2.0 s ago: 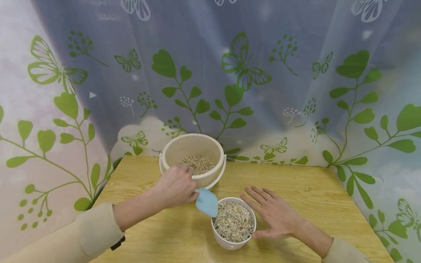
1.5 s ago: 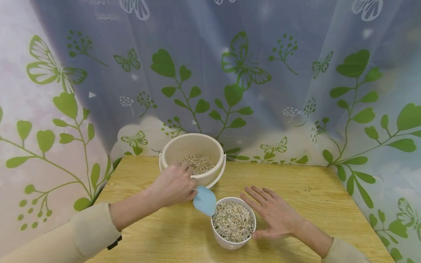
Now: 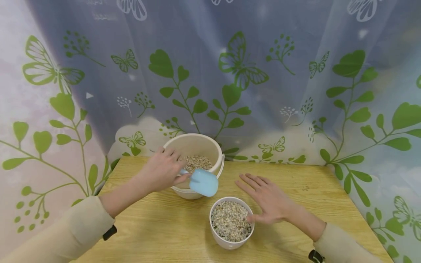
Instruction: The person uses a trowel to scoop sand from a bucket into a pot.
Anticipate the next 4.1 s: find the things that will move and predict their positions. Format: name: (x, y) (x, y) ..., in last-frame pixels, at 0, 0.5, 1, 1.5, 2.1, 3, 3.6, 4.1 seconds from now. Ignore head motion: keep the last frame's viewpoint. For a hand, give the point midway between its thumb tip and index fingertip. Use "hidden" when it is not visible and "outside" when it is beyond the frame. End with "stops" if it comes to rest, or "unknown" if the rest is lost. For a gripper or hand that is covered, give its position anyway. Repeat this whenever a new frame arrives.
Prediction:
light blue plastic trowel: (203, 183) (196, 166) (191, 157) (185, 156) (183, 155) (184, 159) (185, 161) (187, 162)
left hand: (187, 169) (181, 155) (177, 146) (176, 144) (176, 143) (180, 148) (181, 149) (183, 151)
right hand: (238, 195) (229, 176) (223, 162) (218, 154) (214, 151) unknown

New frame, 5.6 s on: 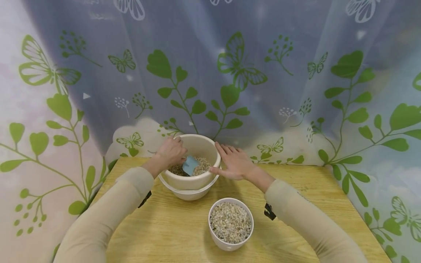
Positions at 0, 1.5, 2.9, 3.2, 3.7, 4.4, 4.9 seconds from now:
light blue plastic trowel: (190, 164) (197, 164) (196, 157) (195, 157) (194, 157) (194, 158) (195, 161)

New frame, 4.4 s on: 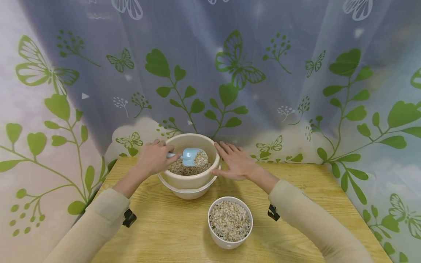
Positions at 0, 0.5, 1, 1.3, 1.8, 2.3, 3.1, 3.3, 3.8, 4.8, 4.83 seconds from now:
light blue plastic trowel: (193, 157) (194, 160) (201, 170) (206, 177) (215, 194) (222, 207) (227, 213) (228, 214) (230, 213) stops
left hand: (179, 153) (179, 155) (185, 163) (190, 170) (196, 183) (203, 194) (210, 198) (211, 199) (213, 197) (218, 197) (218, 197)
right hand: (213, 155) (218, 161) (224, 173) (232, 180) (237, 195) (240, 207) stops

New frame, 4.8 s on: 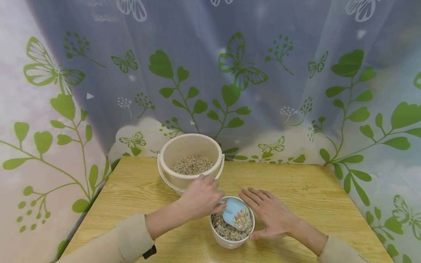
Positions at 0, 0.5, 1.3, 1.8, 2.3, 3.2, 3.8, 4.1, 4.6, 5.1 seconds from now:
light blue plastic trowel: (235, 214) (233, 214) (218, 214) (210, 214) (207, 213) (203, 208) (204, 203) (205, 200) (205, 199) (204, 194)
left hand: (220, 197) (220, 197) (206, 195) (196, 197) (193, 196) (189, 194) (191, 190) (193, 185) (193, 184) (188, 179)

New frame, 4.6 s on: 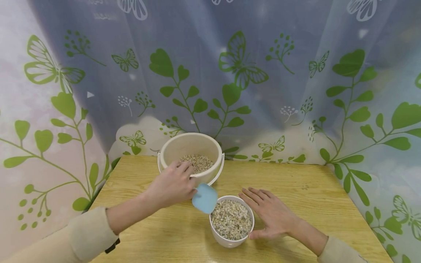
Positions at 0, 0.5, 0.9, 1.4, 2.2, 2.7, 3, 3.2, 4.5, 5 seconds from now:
light blue plastic trowel: (205, 198) (204, 193) (201, 187) (198, 175) (188, 159) (190, 159) (191, 159) (191, 159) (184, 156) (185, 155)
left hand: (193, 183) (188, 178) (187, 172) (183, 162) (173, 150) (178, 149) (178, 150) (179, 150) (182, 144) (184, 141)

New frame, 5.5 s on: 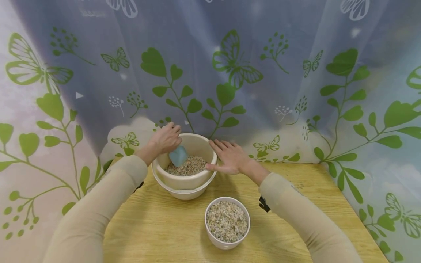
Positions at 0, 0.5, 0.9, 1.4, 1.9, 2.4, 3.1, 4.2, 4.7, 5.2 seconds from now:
light blue plastic trowel: (178, 155) (180, 161) (181, 163) (183, 164) (183, 164) (188, 165) (191, 165) (194, 160) (192, 158) (190, 158)
left hand: (177, 141) (179, 147) (178, 150) (179, 153) (179, 154) (182, 155) (182, 156) (184, 151) (180, 150) (177, 151)

